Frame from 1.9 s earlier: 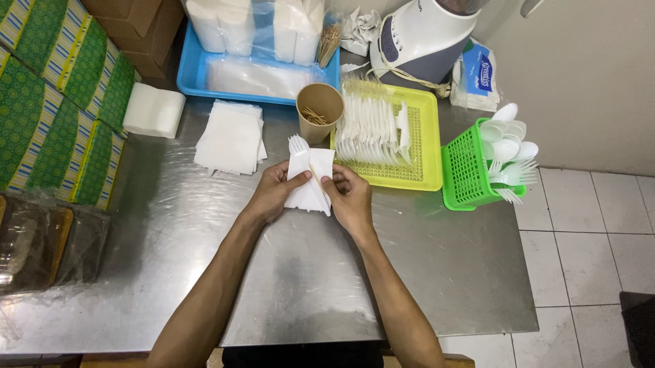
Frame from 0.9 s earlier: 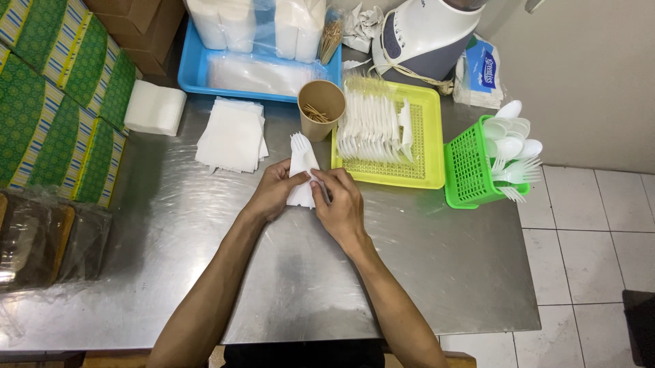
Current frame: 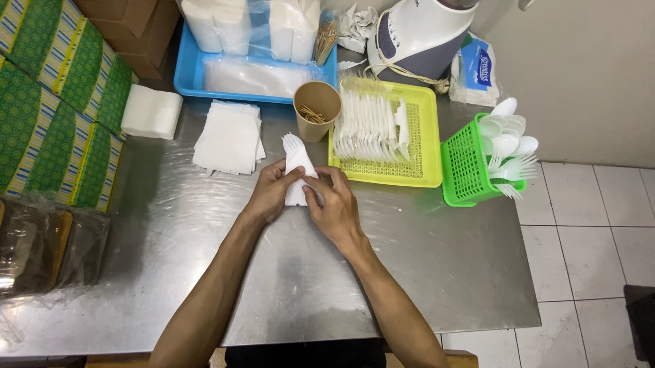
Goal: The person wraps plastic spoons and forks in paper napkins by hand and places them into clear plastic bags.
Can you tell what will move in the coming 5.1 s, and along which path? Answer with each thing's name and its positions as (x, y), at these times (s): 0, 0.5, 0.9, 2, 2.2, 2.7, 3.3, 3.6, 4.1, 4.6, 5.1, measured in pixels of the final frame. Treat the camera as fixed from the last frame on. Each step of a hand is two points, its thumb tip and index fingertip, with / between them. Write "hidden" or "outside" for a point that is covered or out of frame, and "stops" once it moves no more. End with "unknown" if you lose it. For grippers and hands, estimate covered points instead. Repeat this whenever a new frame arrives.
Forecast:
white plastic spoon and fork: (298, 156) (299, 158) (296, 160) (295, 164) (296, 165) (297, 163) (301, 162) (298, 163) (295, 163) (294, 165) (287, 164)
white paper napkin: (300, 174) (309, 177) (311, 177) (317, 177) (317, 179) (317, 178) (316, 178) (313, 174) (315, 171) (313, 176) (309, 173)
left hand: (304, 167)/(306, 164) (307, 167)/(306, 162) (307, 167)/(304, 161) (307, 173)/(302, 163) (307, 173)/(301, 162) (305, 167)/(301, 160) (304, 168)/(300, 154) (299, 163)/(296, 146) (306, 165)/(306, 153) (306, 164)/(307, 154) (305, 164)/(301, 154)
right hand: (306, 188)/(305, 180) (317, 183)/(321, 168) (319, 179)/(320, 168) (319, 179)/(330, 163) (321, 179)/(330, 164) (324, 177)/(330, 164) (326, 176)/(330, 167) (324, 178)/(330, 166) (325, 174)/(330, 163) (323, 175)/(325, 167) (329, 173)/(329, 165)

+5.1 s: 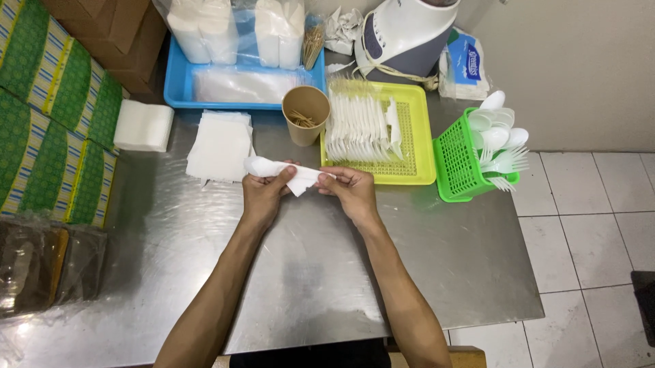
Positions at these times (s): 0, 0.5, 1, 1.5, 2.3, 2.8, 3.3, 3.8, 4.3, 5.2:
white plastic spoon and fork: (278, 169) (278, 169) (285, 162) (280, 161) (280, 163) (283, 163) (285, 166) (287, 169) (284, 168) (292, 159)
left hand: (296, 168)/(292, 158) (296, 168)/(292, 159) (298, 174)/(299, 167) (291, 164)/(287, 163) (290, 163)/(297, 158) (302, 172)/(296, 155) (305, 175)/(299, 159) (302, 171)/(301, 160) (291, 164)/(295, 157) (268, 150)/(266, 141)
right hand: (320, 176)/(320, 168) (314, 181)/(319, 164) (320, 174)/(324, 164) (311, 179)/(307, 171) (309, 182)/(307, 181) (308, 184)/(305, 186) (306, 186)/(301, 193) (305, 187)/(302, 200) (304, 186)/(301, 200) (311, 179)/(306, 182)

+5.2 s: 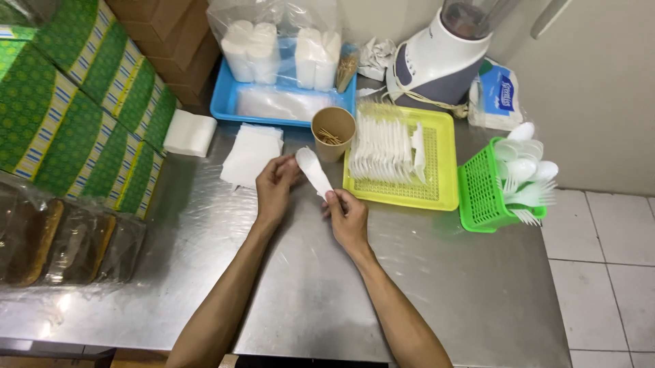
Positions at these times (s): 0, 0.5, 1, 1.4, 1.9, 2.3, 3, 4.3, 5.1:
white plastic spoon and fork: (314, 172) (316, 170) (318, 170) (328, 167) (331, 165) (341, 161) (346, 156) (363, 198) (333, 231)
white paper napkin: (320, 183) (322, 181) (324, 181) (331, 177) (334, 177) (344, 172) (351, 168) (373, 203) (345, 229)
clear plastic bag: hidden (280, 106) (286, 108) (283, 169) (305, 198) (293, 178) (315, 198) (315, 210) (316, 238)
left hand: (293, 161)/(293, 154) (297, 121)/(296, 122) (275, 101)/(280, 104) (281, 150)/(283, 153) (306, 177)/(304, 175) (298, 177)/(294, 182) (320, 194)/(299, 160) (323, 210)/(327, 196) (335, 233)/(347, 221)
right hand: (330, 192)/(325, 195) (332, 191)/(326, 194) (333, 191)/(327, 194) (340, 189)/(334, 190) (342, 189)/(336, 190) (350, 184)/(344, 185) (361, 178)/(355, 180) (386, 206)/(386, 208) (359, 225)/(356, 229)

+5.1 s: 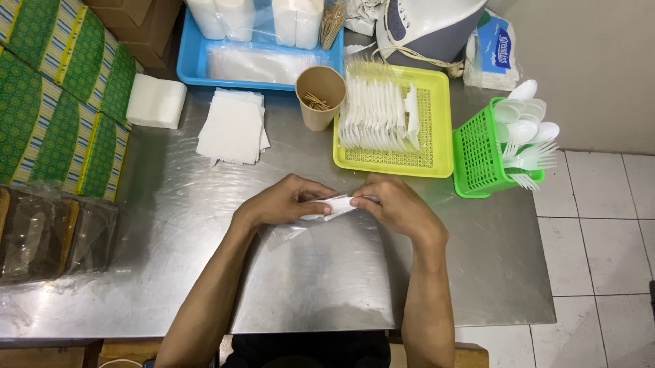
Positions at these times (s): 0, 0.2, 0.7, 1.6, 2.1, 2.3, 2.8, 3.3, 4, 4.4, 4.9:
white plastic spoon and fork: (327, 209) (328, 209) (333, 190) (329, 194) (326, 196) (325, 196) (320, 197) (329, 191) (331, 181) (338, 162) (342, 155)
white paper napkin: (340, 205) (340, 206) (345, 180) (341, 184) (340, 185) (338, 185) (334, 185) (340, 182) (340, 172) (350, 156) (354, 149)
clear plastic bag: (309, 217) (310, 216) (318, 206) (324, 199) (331, 192) (331, 191) (331, 187) (339, 183) (341, 174) (350, 157) (354, 150)
left hand: (330, 211)/(342, 197) (333, 216)/(342, 199) (331, 192)/(336, 174) (325, 199)/(331, 193) (323, 197)/(334, 182) (323, 196)/(333, 180) (323, 191)/(332, 170) (324, 203)/(331, 192) (328, 198)/(332, 181) (322, 175)/(321, 166) (318, 166)/(316, 158)
right hand: (355, 200)/(352, 205) (350, 202)/(347, 199) (364, 169)/(370, 151) (357, 175)/(363, 160) (361, 171)/(363, 158) (363, 169)/(362, 158) (357, 171)/(357, 156) (367, 163)/(369, 153) (346, 157)/(350, 159) (365, 147)/(365, 145) (366, 146)/(368, 139)

